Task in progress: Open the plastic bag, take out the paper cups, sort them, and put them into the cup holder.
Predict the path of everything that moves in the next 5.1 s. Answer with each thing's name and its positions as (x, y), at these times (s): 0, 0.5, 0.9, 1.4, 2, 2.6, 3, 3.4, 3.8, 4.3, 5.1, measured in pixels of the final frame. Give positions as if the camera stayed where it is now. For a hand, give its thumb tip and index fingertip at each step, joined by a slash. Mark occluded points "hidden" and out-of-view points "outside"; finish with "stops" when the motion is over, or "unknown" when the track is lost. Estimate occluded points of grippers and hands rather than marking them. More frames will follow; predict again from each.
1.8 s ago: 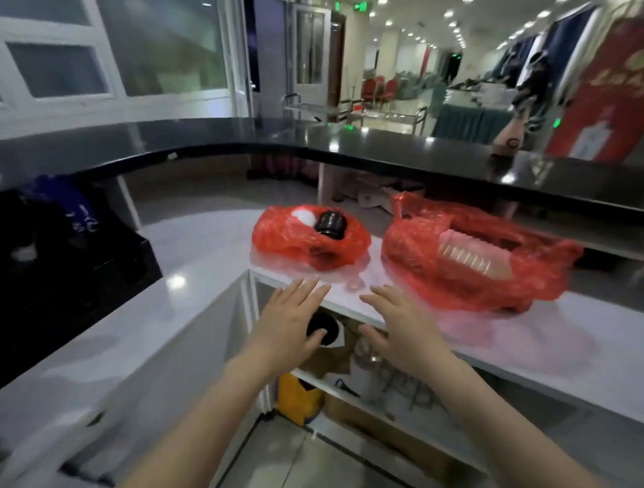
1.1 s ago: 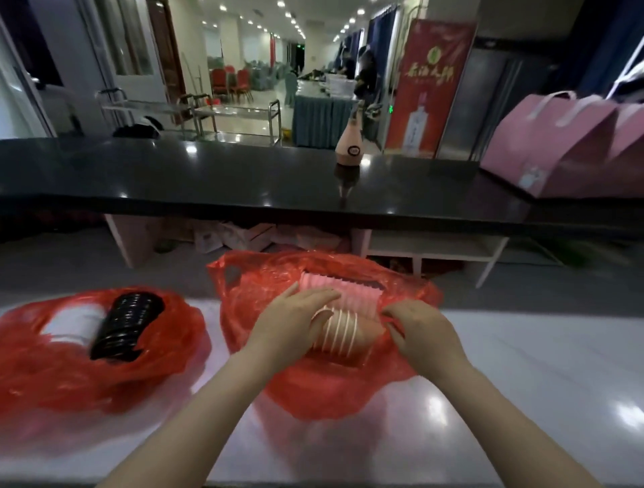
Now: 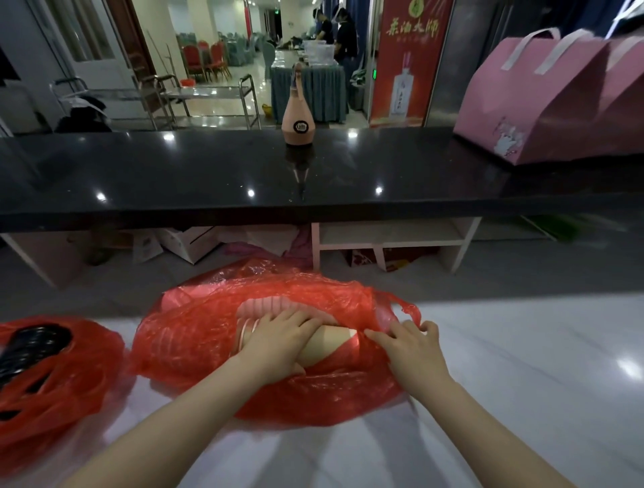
large red plastic bag: (277, 347) (274, 352) (256, 365) (243, 362) (249, 348) (269, 352) (255, 356) (264, 344) (259, 326) (253, 304) (241, 290)
stack of brown paper cups: (292, 344) (280, 341) (259, 351) (223, 340) (232, 350) (260, 364) (252, 376) (285, 349) (276, 334) (280, 333) (302, 352)
left hand: (302, 371)/(326, 316) (289, 369)/(305, 308) (273, 369)/(290, 317) (125, 320)/(98, 282) (164, 299)/(145, 311) (149, 302)/(156, 307) (143, 297)/(152, 295) (150, 274)/(157, 258) (237, 339)/(263, 315) (292, 413)/(297, 413) (219, 292)/(231, 307)
right hand: (392, 361)/(371, 338) (357, 345)/(359, 328) (301, 378)/(316, 321) (278, 344)/(307, 328) (278, 371)/(306, 330) (291, 400)/(313, 350) (287, 410)/(301, 342) (303, 394)/(329, 337) (295, 376)/(320, 336) (289, 351)/(314, 339) (339, 405)/(351, 387)

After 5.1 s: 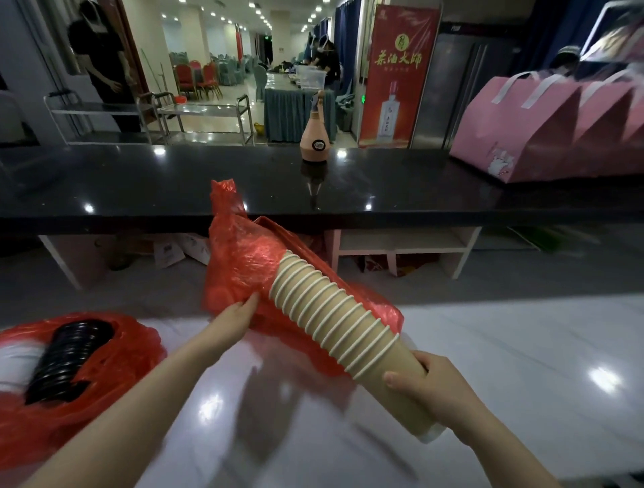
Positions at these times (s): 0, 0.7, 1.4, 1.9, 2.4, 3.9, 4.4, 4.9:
large red plastic bag: (282, 287) (265, 318) outside stops
stack of brown paper cups: (347, 337) (347, 360) (282, 343) outside hidden hidden hidden hidden
left hand: (260, 290)/(266, 305) (256, 279)/(248, 263) (199, 313)/(170, 274) unknown
right hand: (386, 379)/(388, 369) (402, 460)/(409, 447) (371, 448)/(380, 371) outside/(247, 430) unknown

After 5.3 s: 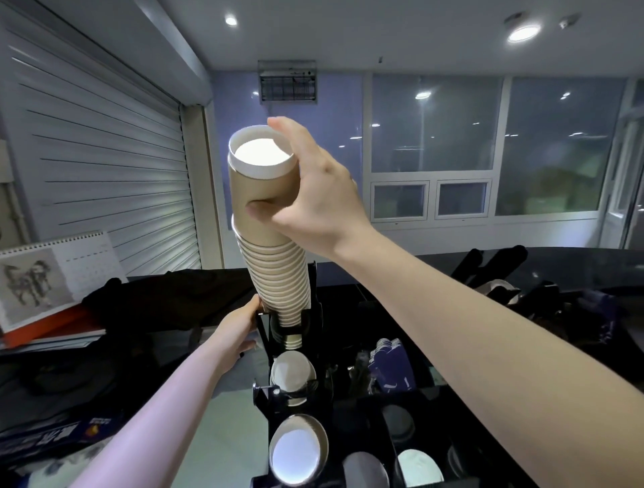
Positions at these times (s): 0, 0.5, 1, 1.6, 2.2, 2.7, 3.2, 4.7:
stack of brown paper cups: (270, 233) (280, 246) (268, 253) (269, 265) (338, 293) hidden hidden hidden
left hand: (262, 292)/(275, 306) (245, 309)/(244, 288) (234, 323)/(233, 282) (252, 339)/(253, 276) (489, 408)/(495, 331) outside outside outside
right hand: (252, 202)/(273, 120) (281, 227)/(293, 156) (274, 220)/(278, 146) (260, 264)/(282, 202) (544, 387)/(523, 305) outside unknown

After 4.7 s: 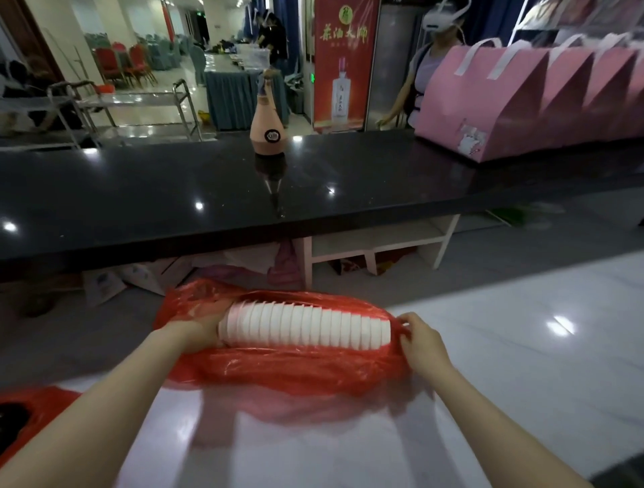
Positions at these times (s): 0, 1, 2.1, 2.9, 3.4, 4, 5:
large red plastic bag: (287, 347) (294, 374) (278, 371) (290, 382) (268, 372) (283, 369) (253, 375)
stack of white paper cups: (302, 327) (319, 352) (309, 345) (303, 334) (316, 326) (326, 301) (309, 302)
left hand: (240, 344)/(240, 302) (262, 353)/(281, 320) (226, 342)/(218, 301) (221, 368)/(219, 302) (204, 361)/(196, 290) (207, 304)/(208, 288) (141, 300)/(147, 280)
right hand: (406, 334)/(395, 324) (367, 345)/(368, 334) (379, 388)/(384, 333) (364, 357)/(379, 300) (402, 326)/(409, 297) (433, 316)/(422, 299) (426, 321)/(416, 310)

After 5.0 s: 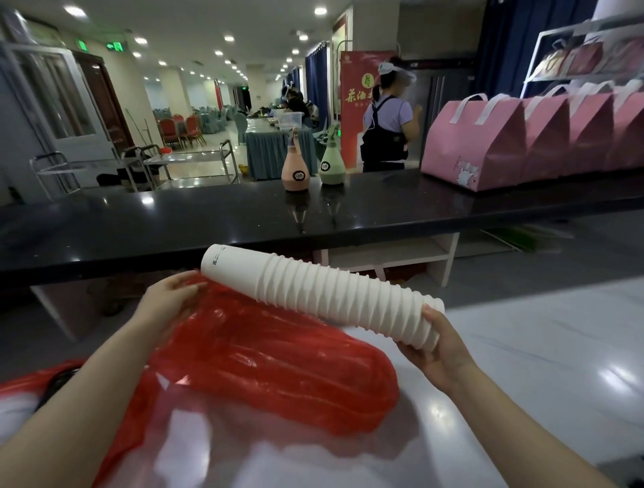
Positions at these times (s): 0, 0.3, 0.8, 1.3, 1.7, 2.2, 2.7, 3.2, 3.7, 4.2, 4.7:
large red plastic bag: (277, 362) (271, 374) stops
stack of white paper cups: (322, 295) (289, 308) (168, 313) outside hidden hidden hidden hidden hidden hidden hidden
left hand: (198, 288)/(203, 275) (155, 269)/(172, 275) (12, 276)/(50, 258) unknown
right hand: (417, 309)/(411, 304) (402, 329)/(394, 321) (336, 358)/(325, 331) (260, 417)/(249, 373) unknown

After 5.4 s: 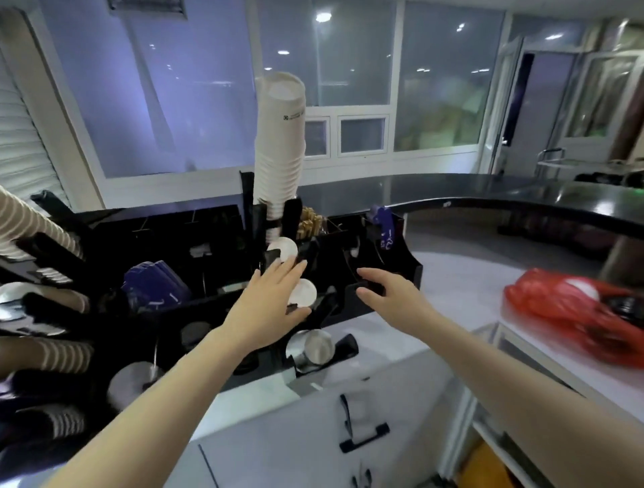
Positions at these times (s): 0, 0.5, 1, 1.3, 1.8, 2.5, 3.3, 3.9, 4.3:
small red plastic bag: (579, 312) (579, 312) (579, 312) (579, 312) (613, 303) (615, 317) stops
stack of black cup lids: (626, 308) (626, 308) (626, 308) (626, 308) (631, 316) (614, 322) (615, 298) (563, 240) (451, 240)
left hand: (310, 303)/(303, 254) (473, 324)/(463, 270) (640, 297)/outside (622, 305)/(637, 303) (638, 324)/(634, 306) (587, 333)/(599, 303) (596, 308)/(575, 282) (557, 243)/(549, 215) (451, 245)/(443, 224)
right hand: (357, 288)/(356, 267) (510, 345)/(503, 320) outside outside outside (635, 315)/outside outside (588, 250)/(595, 236) (468, 249)/(465, 232)

